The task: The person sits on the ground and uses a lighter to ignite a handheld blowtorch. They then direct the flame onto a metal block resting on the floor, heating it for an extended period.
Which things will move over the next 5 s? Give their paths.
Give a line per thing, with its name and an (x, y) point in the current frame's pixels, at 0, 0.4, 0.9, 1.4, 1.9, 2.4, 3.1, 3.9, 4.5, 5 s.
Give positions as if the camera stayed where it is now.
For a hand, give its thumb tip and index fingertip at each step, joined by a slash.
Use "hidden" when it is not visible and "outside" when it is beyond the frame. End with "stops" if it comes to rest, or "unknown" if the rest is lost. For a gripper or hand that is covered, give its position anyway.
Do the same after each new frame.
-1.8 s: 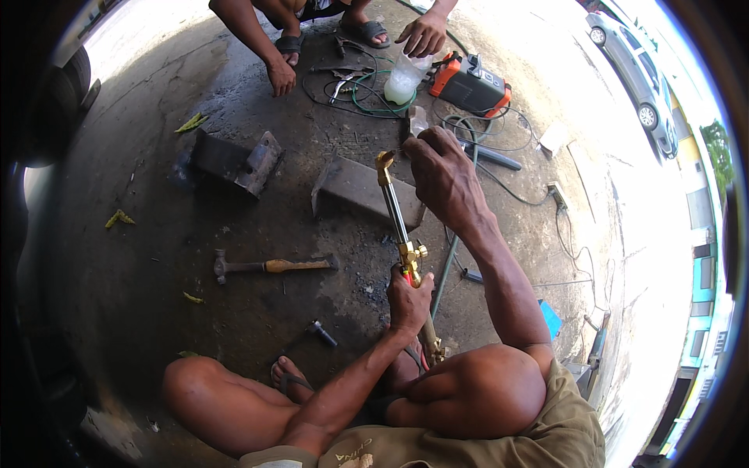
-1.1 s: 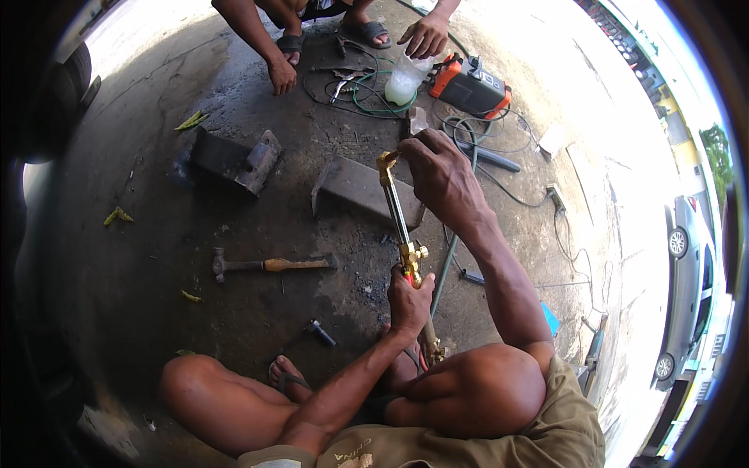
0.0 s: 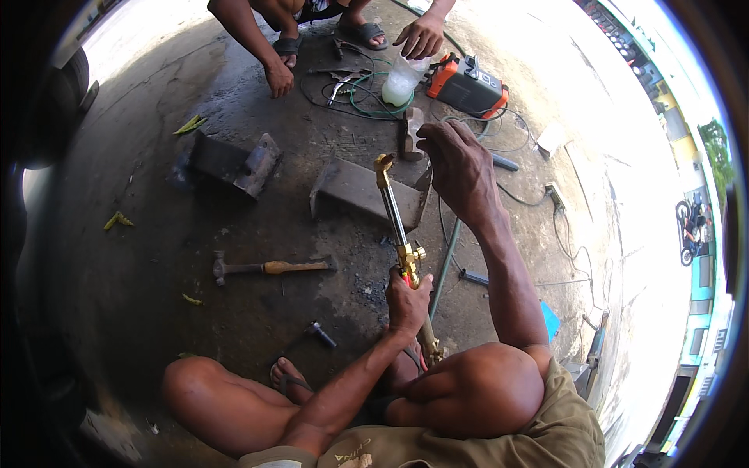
small metal torch tip cleaner: (424, 180) hidden hidden hidden hidden hidden (453, 139) hidden hidden hidden
right hand: (429, 149)/(425, 141) (416, 157)/(408, 147) (414, 161)/(406, 148) (409, 156)/(404, 147) (411, 157)/(404, 148) (418, 164)/(405, 153) (404, 163)/(392, 153) (388, 160)/(387, 158) stops

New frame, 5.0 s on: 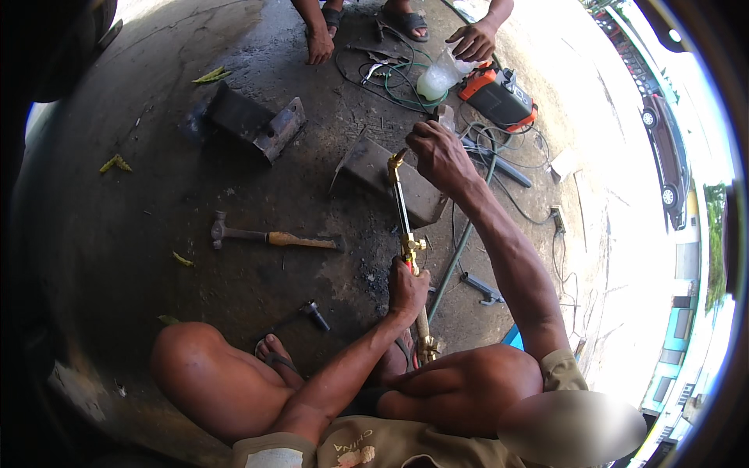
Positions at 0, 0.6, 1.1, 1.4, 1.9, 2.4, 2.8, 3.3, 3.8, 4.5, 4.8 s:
brass cutting torch: (408, 239) (412, 239) (412, 238) (412, 237) (409, 235) (409, 233) (411, 234) (427, 235) (427, 232) (421, 236) (426, 239)
left hand: (425, 271)/(407, 264) (419, 271)/(406, 257) (420, 270)/(407, 259) (420, 268)/(406, 261) (415, 265)/(398, 254) (413, 266)/(398, 257) (425, 258)/(405, 255) (412, 253)/(434, 262) (416, 253)/(441, 266) (432, 262)/(432, 277) (438, 266)/(436, 281)
right hand: (417, 150)/(417, 149) (406, 148)/(410, 148) (389, 149)/(393, 150) (390, 149)/(392, 149) (398, 141)/(400, 140) (402, 144)/(403, 143) (406, 147)/(410, 142) (417, 136)/(418, 134) (438, 120)/(434, 120) (476, 146)/(478, 142) (481, 146)/(485, 144)

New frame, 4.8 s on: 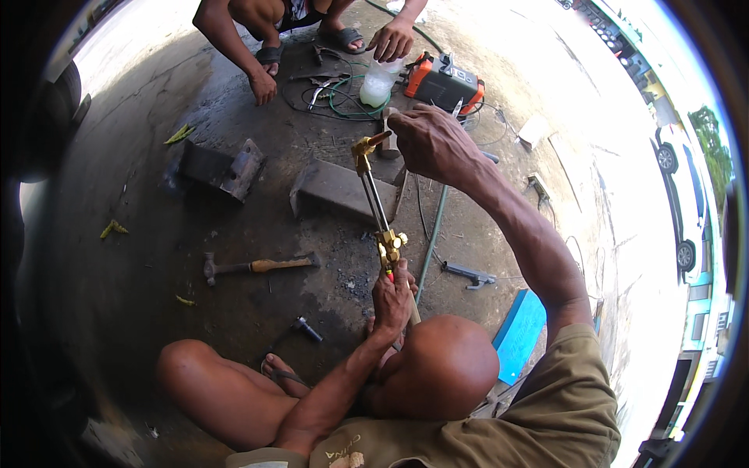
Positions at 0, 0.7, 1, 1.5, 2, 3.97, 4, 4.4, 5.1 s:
small metal torch tip cleaner: (456, 109) (457, 126) (468, 124) (453, 136) (448, 138) (446, 145) (446, 145) (454, 135) (460, 141)
left hand: (405, 260)/(408, 275) (403, 267)/(404, 276) (397, 264)/(401, 278) (393, 266)/(399, 286) (394, 266)/(400, 286) stops
right hand: (403, 137)/(404, 134) (407, 150)/(407, 146) (420, 148)/(418, 144) (402, 153)/(405, 152) (397, 154)/(397, 152) (397, 158)/(390, 148) (397, 158)/(390, 148) (401, 155)/(400, 148) (409, 157)/(406, 146)

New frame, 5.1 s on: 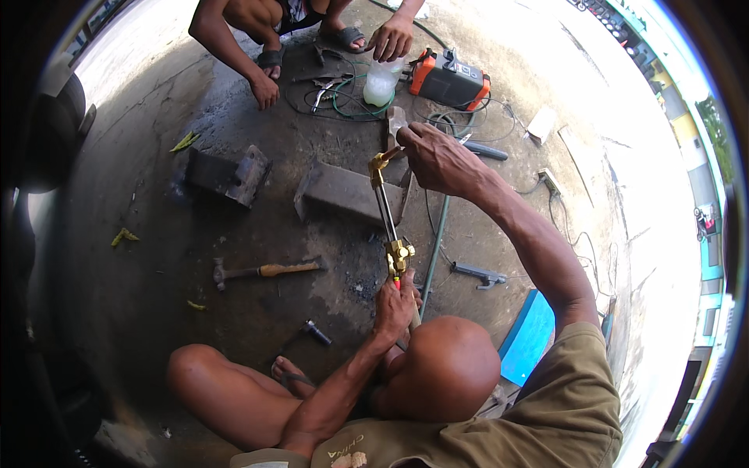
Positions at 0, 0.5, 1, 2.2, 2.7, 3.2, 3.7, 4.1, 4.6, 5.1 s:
small metal torch tip cleaner: (465, 139) (408, 171) hidden hidden hidden hidden hidden hidden hidden hidden
right hand: (413, 158)/(409, 147) (413, 138)/(412, 133) (420, 146)/(413, 142) (417, 152)/(412, 146) (412, 158)/(411, 147) (399, 149)/(411, 154) (413, 149)/(405, 143) (420, 152)/(420, 149) (421, 148)/(421, 143) (419, 154)/(422, 159)

